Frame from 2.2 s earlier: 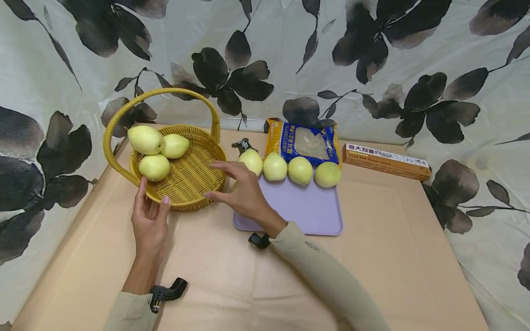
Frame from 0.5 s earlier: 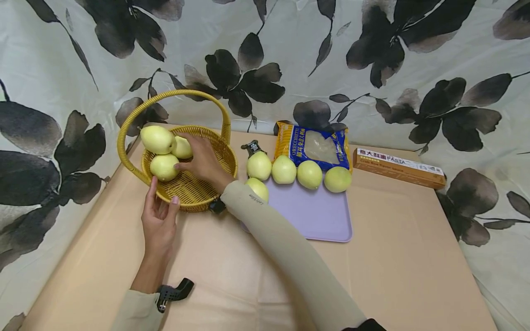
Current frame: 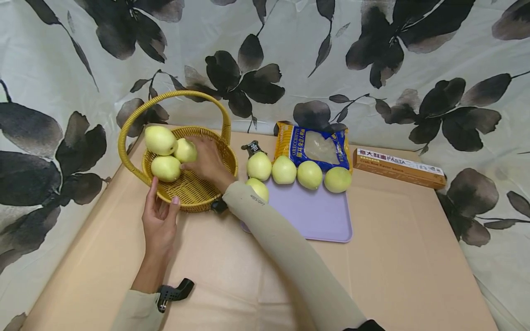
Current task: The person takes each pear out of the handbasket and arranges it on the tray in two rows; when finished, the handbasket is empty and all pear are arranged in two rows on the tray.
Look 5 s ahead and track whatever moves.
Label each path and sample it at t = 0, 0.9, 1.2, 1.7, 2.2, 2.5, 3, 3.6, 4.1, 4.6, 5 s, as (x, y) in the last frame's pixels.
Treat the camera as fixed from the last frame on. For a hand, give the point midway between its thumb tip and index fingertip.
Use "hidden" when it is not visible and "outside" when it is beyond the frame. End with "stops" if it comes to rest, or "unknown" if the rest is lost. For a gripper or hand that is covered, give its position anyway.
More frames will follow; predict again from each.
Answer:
pale yellow-green pear: (185, 151) (196, 165) (202, 166) (235, 171) (274, 181) (287, 192) (284, 197) stops
right hand: (180, 151) (186, 162) (191, 161) (226, 164) (267, 176) (281, 186) (278, 193) (285, 192) (258, 183) (214, 182) (184, 177)

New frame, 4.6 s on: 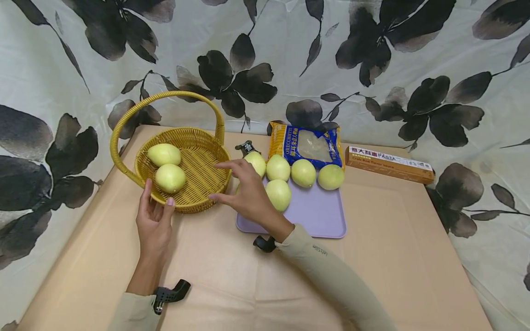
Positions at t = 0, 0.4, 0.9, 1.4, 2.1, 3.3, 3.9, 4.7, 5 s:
pale yellow-green pear: (171, 177) (171, 177) (170, 177) (168, 179) (187, 175) (295, 196) (304, 199) stops
right hand: (208, 182) (178, 178) (160, 175) (159, 180) (178, 175) (295, 196) (302, 200) (290, 185) (258, 175)

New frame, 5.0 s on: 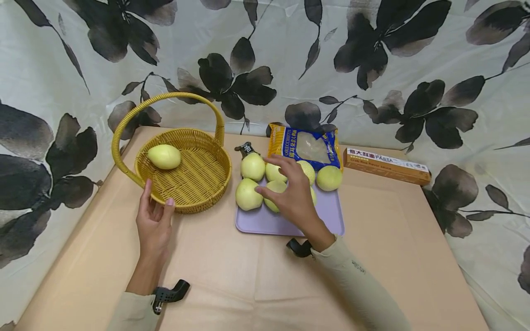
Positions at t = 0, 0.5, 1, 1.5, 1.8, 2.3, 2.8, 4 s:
pale yellow-green pear: (164, 156) (164, 156) (164, 156) (163, 157) (163, 165) (161, 174) (170, 176) (270, 178)
right hand: (258, 174) (197, 165) (165, 158) (157, 158) (157, 160) (156, 174) (165, 176) (273, 180)

